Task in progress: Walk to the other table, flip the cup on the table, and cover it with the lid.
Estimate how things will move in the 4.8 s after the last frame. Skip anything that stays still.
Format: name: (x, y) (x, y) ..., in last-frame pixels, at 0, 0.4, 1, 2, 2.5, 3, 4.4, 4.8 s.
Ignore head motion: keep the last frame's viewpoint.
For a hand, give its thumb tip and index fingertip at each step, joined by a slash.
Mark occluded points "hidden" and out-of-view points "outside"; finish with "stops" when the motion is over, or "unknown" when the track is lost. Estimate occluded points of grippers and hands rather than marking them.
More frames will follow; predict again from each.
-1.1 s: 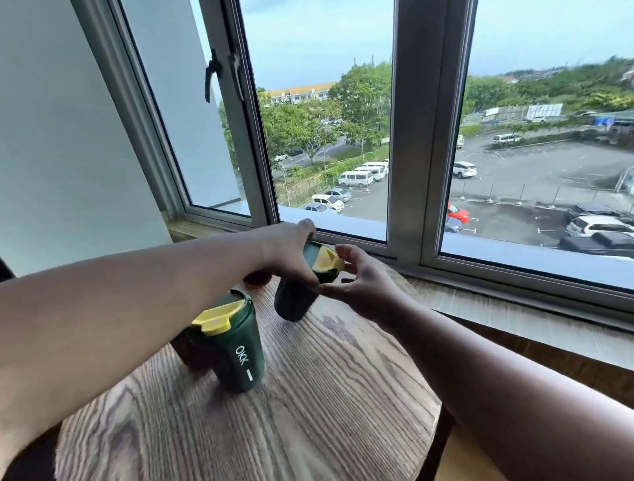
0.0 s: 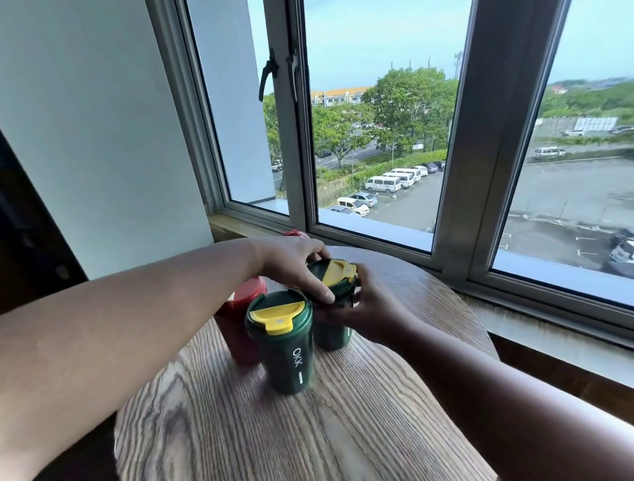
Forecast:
dark green tumbler with yellow lid flap: (333, 303) (334, 295) (334, 295) (334, 295) (334, 295) (334, 295) (315, 277) (314, 276)
red tumbler with white lid flap: (295, 236) (292, 259) (295, 258) (280, 256) (273, 258) (267, 261) stops
left hand: (332, 295)/(331, 257) (291, 236)/(285, 236) (290, 244)/(284, 237) (278, 255)/(279, 234) (268, 250)/(284, 232) (272, 271)/(292, 241) (274, 267)/(300, 244) (273, 273)/(299, 246)
right hand: (318, 316)/(337, 272) (368, 259)/(355, 253) (316, 244)/(317, 250) (311, 229)/(312, 248) (294, 245)/(309, 261) (294, 249)/(305, 271) (314, 284)/(336, 254) (321, 286)/(334, 255)

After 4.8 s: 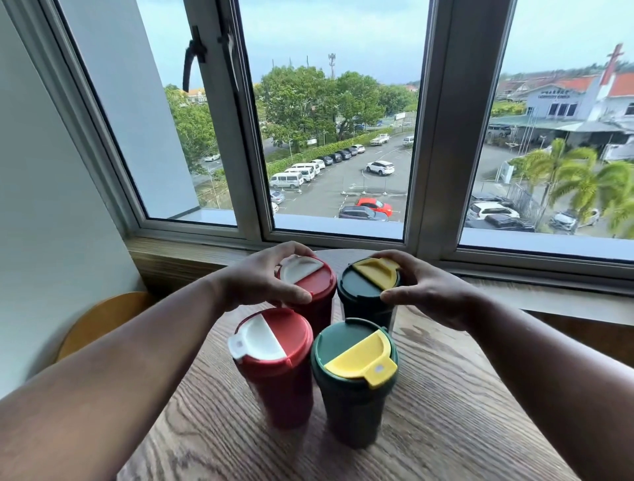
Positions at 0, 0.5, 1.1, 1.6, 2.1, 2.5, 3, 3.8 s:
green OKK tumbler with yellow lid flap: (355, 384) (355, 384) (356, 382) (368, 363) stops
red tumbler with white lid flap: (278, 368) (278, 368) (283, 367) (296, 355) stops
left hand: (310, 303)/(316, 262) (302, 278)/(300, 241) (293, 398)/(287, 297) (312, 379)/(292, 286) (315, 379)/(298, 283) (315, 373)/(297, 285) (318, 371)/(297, 286) (329, 348)/(303, 285)
right hand: (380, 305)/(365, 264) (382, 290)/(382, 252) (354, 446)/(359, 312) (369, 401)/(371, 303) (371, 398)/(372, 303) (374, 397)/(371, 297) (375, 396)/(368, 297) (370, 382)/(372, 291)

